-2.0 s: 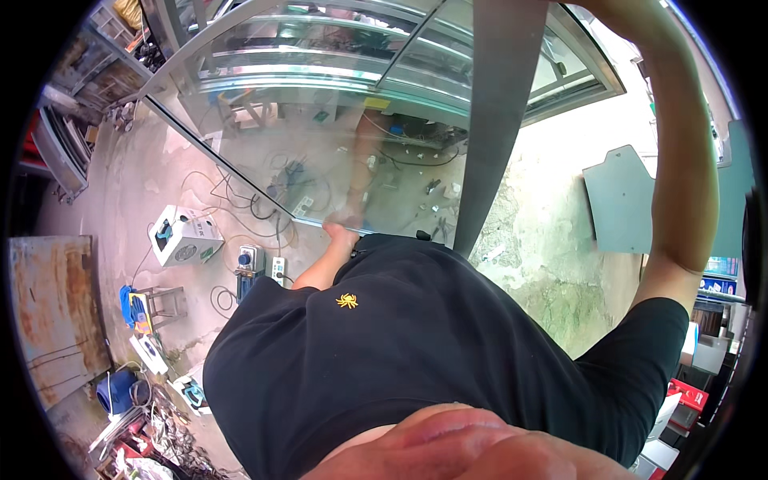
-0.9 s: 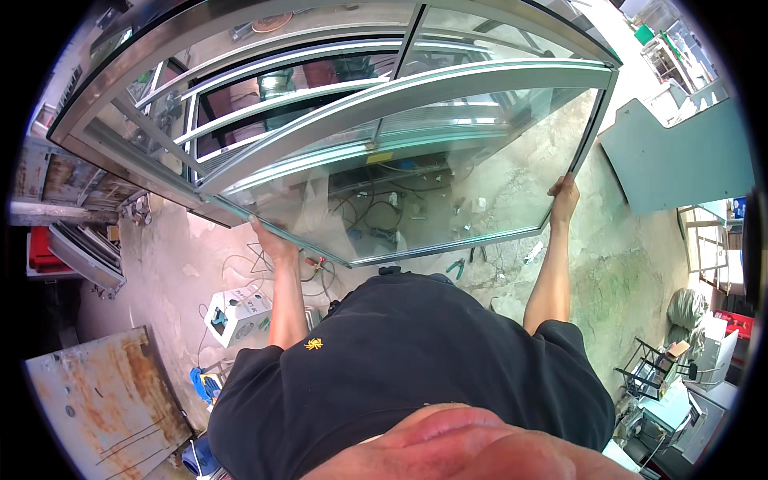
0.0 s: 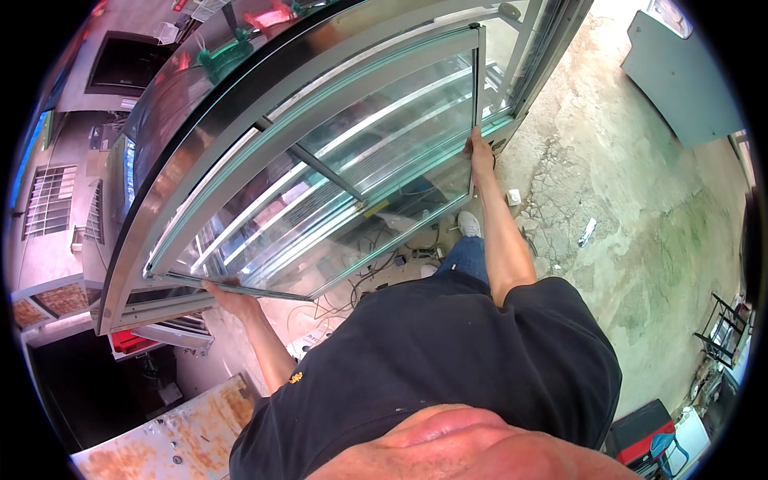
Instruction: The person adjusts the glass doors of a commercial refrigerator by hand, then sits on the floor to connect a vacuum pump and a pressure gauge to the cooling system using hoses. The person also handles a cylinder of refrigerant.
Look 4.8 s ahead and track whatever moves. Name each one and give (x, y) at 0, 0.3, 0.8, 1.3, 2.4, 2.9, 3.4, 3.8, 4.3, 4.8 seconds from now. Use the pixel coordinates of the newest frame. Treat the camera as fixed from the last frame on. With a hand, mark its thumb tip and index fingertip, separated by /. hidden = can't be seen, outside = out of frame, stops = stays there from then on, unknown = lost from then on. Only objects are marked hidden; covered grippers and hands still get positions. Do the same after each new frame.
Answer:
aluminium-framed sliding glass door: (342, 180) (337, 173) (335, 167) (326, 186) (326, 182) (331, 181) (323, 179) (312, 166) (357, 151) (350, 130)
left hand: (202, 284)/(210, 270) (199, 283)/(207, 270) (198, 280)/(206, 266) (211, 269)/(226, 261) (205, 248)/(222, 247) (191, 260)/(205, 245) (189, 263)/(204, 248) (206, 240)/(218, 239) (223, 220)/(227, 232) (214, 223)/(215, 236)
right hand: (476, 128)/(464, 144) (468, 116)/(462, 136) (470, 106)/(463, 125) (488, 98)/(476, 101) (489, 93)/(474, 97) (480, 88)/(468, 87) (483, 90)/(471, 91) (491, 80)/(477, 81) (502, 67)/(481, 66) (511, 61)/(472, 65)

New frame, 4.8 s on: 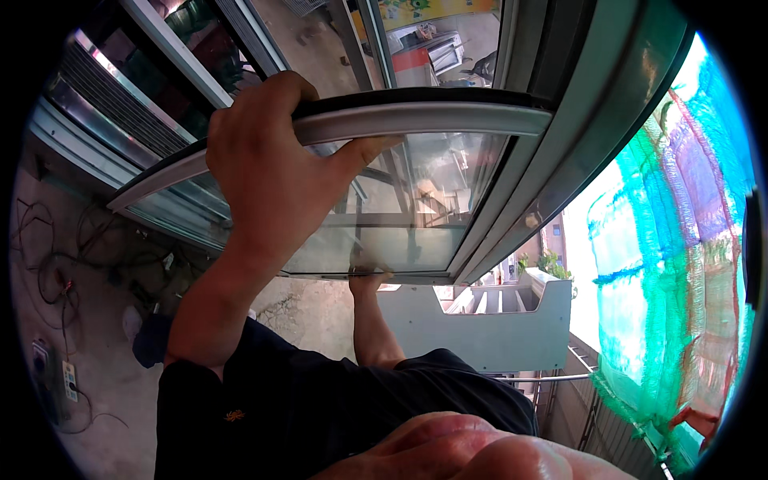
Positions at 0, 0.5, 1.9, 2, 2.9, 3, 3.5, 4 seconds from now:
aluminium-framed sliding glass door: (354, 218) (356, 217) (357, 212) (355, 214) (307, 226) (304, 226) (319, 226) (324, 213)
left hand: (375, 142)/(316, 110) (377, 143)/(321, 109) (351, 142)/(305, 106) (355, 145)/(308, 108) (332, 75)/(273, 78) (306, 61)/(253, 71) (298, 70)/(247, 85) (261, 41)/(236, 72)
right hand: (394, 271)/(373, 247) (393, 269)/(372, 249) (390, 269)/(371, 251) (389, 269)/(371, 251) (390, 268)/(373, 248) (390, 267)/(373, 249) (384, 270)/(365, 256) (373, 267)/(355, 255)

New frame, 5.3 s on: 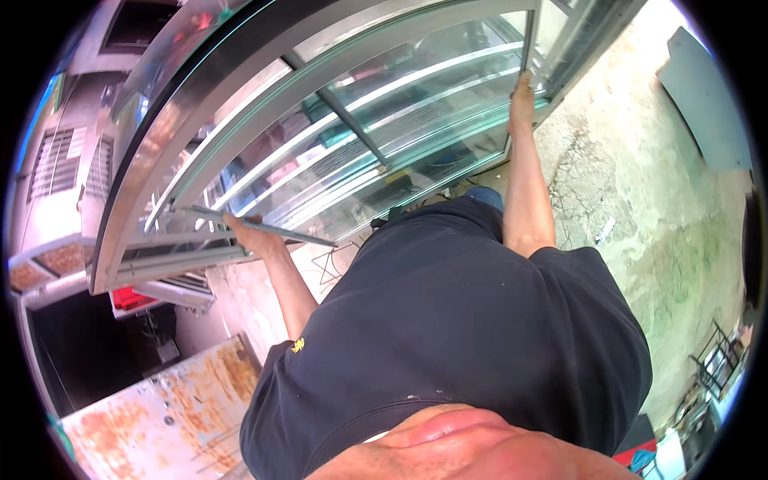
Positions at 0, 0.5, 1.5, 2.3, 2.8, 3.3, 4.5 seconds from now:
aluminium-framed sliding glass door: (372, 134) (359, 139) (370, 136) (382, 140) (379, 140) (380, 129) (388, 100)
left hand: (224, 218)/(239, 215) (223, 223)/(240, 224) (228, 201)/(245, 202) (229, 190)/(244, 192) (229, 198)/(245, 199) (239, 186)/(252, 196) (222, 188)/(220, 191)
right hand: (524, 73)/(509, 86) (529, 65)/(516, 72) (542, 64)/(533, 67) (541, 51)/(527, 61) (544, 56)/(528, 56) (555, 56)/(533, 51) (585, 82)/(550, 83)

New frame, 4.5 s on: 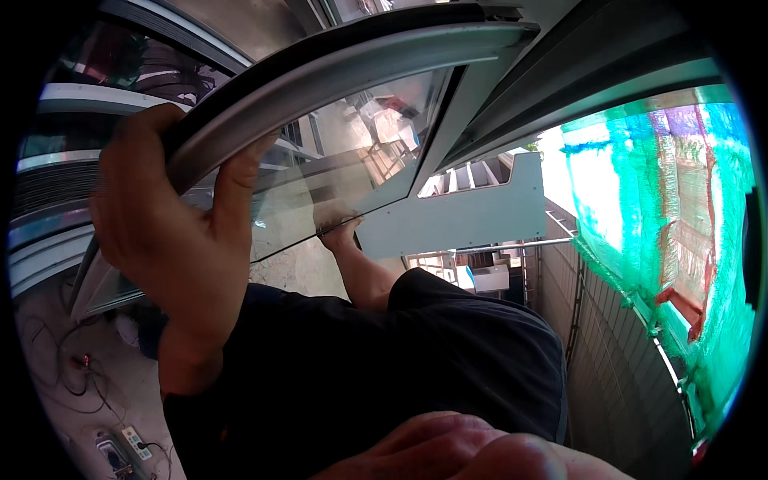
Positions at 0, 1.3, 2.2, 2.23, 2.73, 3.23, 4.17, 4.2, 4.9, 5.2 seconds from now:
aluminium-framed sliding glass door: (306, 180) (256, 202) (260, 180) (262, 181) (277, 178) (270, 181) (271, 186) (269, 187) (279, 189) (277, 185)
left hand: (253, 138)/(190, 118) (190, 195)/(140, 218) (141, 113)/(115, 135) (141, 116)/(116, 138) (126, 123)/(113, 137) (137, 89)/(110, 111) (113, 98)/(109, 125) (105, 102)/(105, 126) (225, 163)/(197, 156) (184, 164)/(162, 171)
right hand: (365, 216)/(333, 207) (347, 203)/(324, 190) (345, 189)/(321, 182) (344, 189)/(320, 182) (345, 183)/(316, 177) (350, 184)/(322, 174) (352, 183)/(334, 176) (351, 184)/(333, 176) (350, 187)/(335, 180) (348, 191)/(331, 184)

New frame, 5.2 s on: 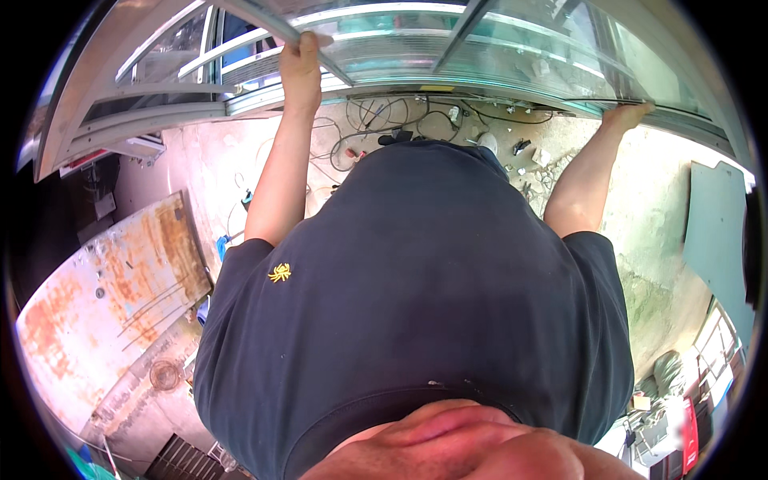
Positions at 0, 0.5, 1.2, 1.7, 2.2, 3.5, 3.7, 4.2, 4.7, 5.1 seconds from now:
aluminium-framed sliding glass door: (498, 42) (490, 29) outside outside outside (396, 36) (369, 46) (446, 38) (503, 44) (533, 53)
left hand: (312, 32)/(320, 35) (252, 46)/(275, 41) (226, 62)/(246, 56) (225, 47)/(250, 42) (287, 31)/(306, 31) (225, 85)/(226, 78) (212, 93)/(210, 85) (291, 68)/(288, 58) (368, 53)/(364, 43) (403, 50)/(398, 40)
right hand: (654, 108)/(641, 92) (627, 95)/(613, 88) (608, 64)/(604, 75) (617, 70)/(608, 78) (634, 92)/(632, 97) (571, 72)/(568, 70) (557, 69)/(553, 64) (615, 87)/(609, 83) (616, 110)/(605, 110) (590, 145)/(581, 146)

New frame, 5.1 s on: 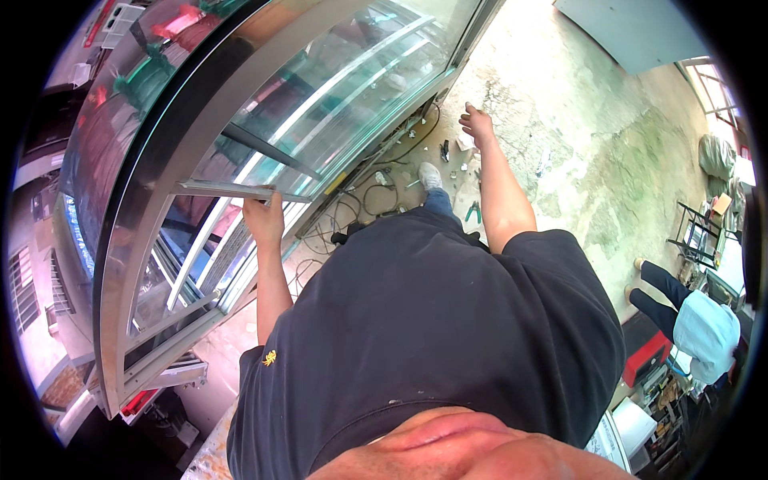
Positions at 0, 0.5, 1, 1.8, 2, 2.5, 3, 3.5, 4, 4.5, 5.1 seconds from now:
aluminium-framed sliding glass door: (348, 102) (347, 101) (346, 98) (364, 83) (368, 82) (349, 91) (360, 89) (342, 101) (318, 110) (315, 116) (316, 121)
left hand: (276, 193)/(268, 187) (289, 176)/(271, 168) (296, 167)/(277, 156) (304, 161)/(285, 156) (305, 161)/(286, 156) (301, 164)/(280, 155) (295, 177)/(279, 170) (263, 214)/(255, 214) (253, 226)/(247, 226) stops
right hand: (466, 103)/(465, 110) (470, 120)/(468, 126) (471, 152)/(471, 159) (449, 157)/(455, 162) (455, 166)/(460, 172) (477, 65)/(475, 71) (493, 2)/(488, 6) (483, 10)/(469, 15) (467, 2)/(478, 4) (476, 0)/outside (471, 7)/(462, 2)

